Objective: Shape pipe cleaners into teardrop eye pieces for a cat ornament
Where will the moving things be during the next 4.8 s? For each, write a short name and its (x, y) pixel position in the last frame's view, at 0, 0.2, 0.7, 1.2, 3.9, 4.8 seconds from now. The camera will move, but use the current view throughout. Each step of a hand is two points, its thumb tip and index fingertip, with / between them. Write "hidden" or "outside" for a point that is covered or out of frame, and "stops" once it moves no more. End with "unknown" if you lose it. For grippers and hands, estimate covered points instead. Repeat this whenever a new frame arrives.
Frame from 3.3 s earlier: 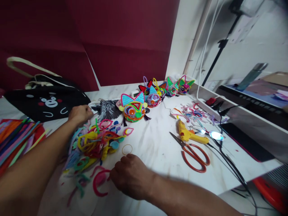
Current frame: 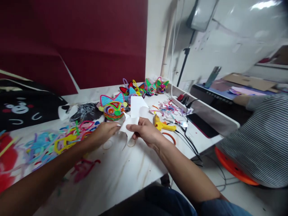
white paper sheet with cutouts: (134, 115) (142, 115) (136, 132) hidden hidden hidden
left hand: (122, 124)/(119, 130) (129, 123)/(127, 132) (147, 147)/(151, 140) (139, 163)/(146, 163) (129, 155)/(135, 155) (127, 152)/(134, 152)
right hand: (125, 126)/(127, 127) (134, 123)/(134, 123) (154, 144)/(146, 134) (184, 99)/(184, 98) (108, 111)/(115, 102) unknown

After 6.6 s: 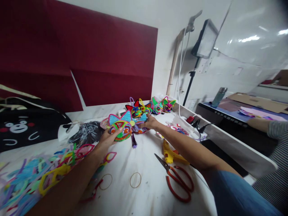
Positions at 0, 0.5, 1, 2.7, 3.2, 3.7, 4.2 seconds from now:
green cat ornament with pink-edged blue ears: (121, 128) (118, 127) (91, 104) hidden (115, 120) stops
small pink bowl: (105, 124) (105, 124) (105, 124) (130, 150) (132, 154) (127, 154) (136, 138)
left hand: (124, 129)/(120, 128) (120, 128)/(115, 127) (90, 106)/(91, 105) unknown

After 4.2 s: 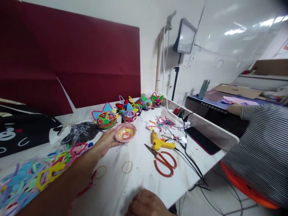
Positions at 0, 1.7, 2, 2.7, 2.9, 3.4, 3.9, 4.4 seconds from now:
bent yellow pipe cleaner pieces: (50, 175) (75, 163) (58, 168) (53, 158) (59, 154) (48, 169) (34, 188) (34, 188)
left hand: (120, 131)/(121, 130) (80, 161)/(80, 159) (59, 160)/(60, 156) (63, 160)/(57, 161) (68, 152)/(60, 141) (88, 144)/(91, 144) (101, 149)/(103, 150) (50, 149)/(56, 147)
right hand: (123, 215)/outside outside outside outside outside outside outside (89, 211)/(87, 210)

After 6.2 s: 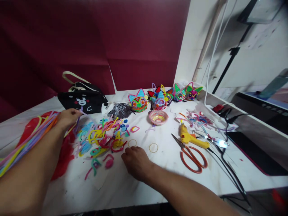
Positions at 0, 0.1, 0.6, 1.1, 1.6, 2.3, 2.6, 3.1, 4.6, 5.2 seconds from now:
lavender pipe cleaner: (82, 113) (86, 110) (117, 116) (142, 118) (145, 111) (149, 111) (149, 111) (149, 112) (148, 116) (148, 116)
left hand: (83, 113)/(81, 115) (84, 108)/(82, 108) (111, 116)/(110, 119) (137, 118)/(139, 118) (139, 115)/(140, 115) (150, 120)/(146, 117) (150, 120)/(145, 117) (150, 121)/(145, 118) (151, 125)/(146, 122) (150, 125)/(146, 122)
right hand: (127, 162)/(125, 162) (127, 157)/(125, 157) (134, 132)/(134, 124) (149, 122)/(146, 124) (154, 119)/(151, 119) (151, 116)/(153, 117) (151, 117)/(153, 117) (150, 117)/(152, 118) (149, 120)/(150, 121) (150, 122)/(150, 123)

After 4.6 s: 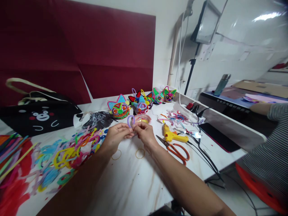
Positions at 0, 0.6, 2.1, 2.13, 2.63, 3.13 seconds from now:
lavender pipe cleaner: (131, 121) (131, 122) (128, 123) (127, 123) (127, 125) (123, 131)
left hand: (135, 130)/(130, 128) (134, 131)/(130, 128) (133, 133)/(128, 129) (133, 133)/(128, 129) (134, 135)/(130, 131) (129, 132)/(128, 134)
right hand: (132, 126)/(134, 127) (133, 127)/(134, 129) (132, 129)/(131, 131) (132, 129)/(131, 130) (132, 130)/(131, 130) (134, 135)/(130, 134)

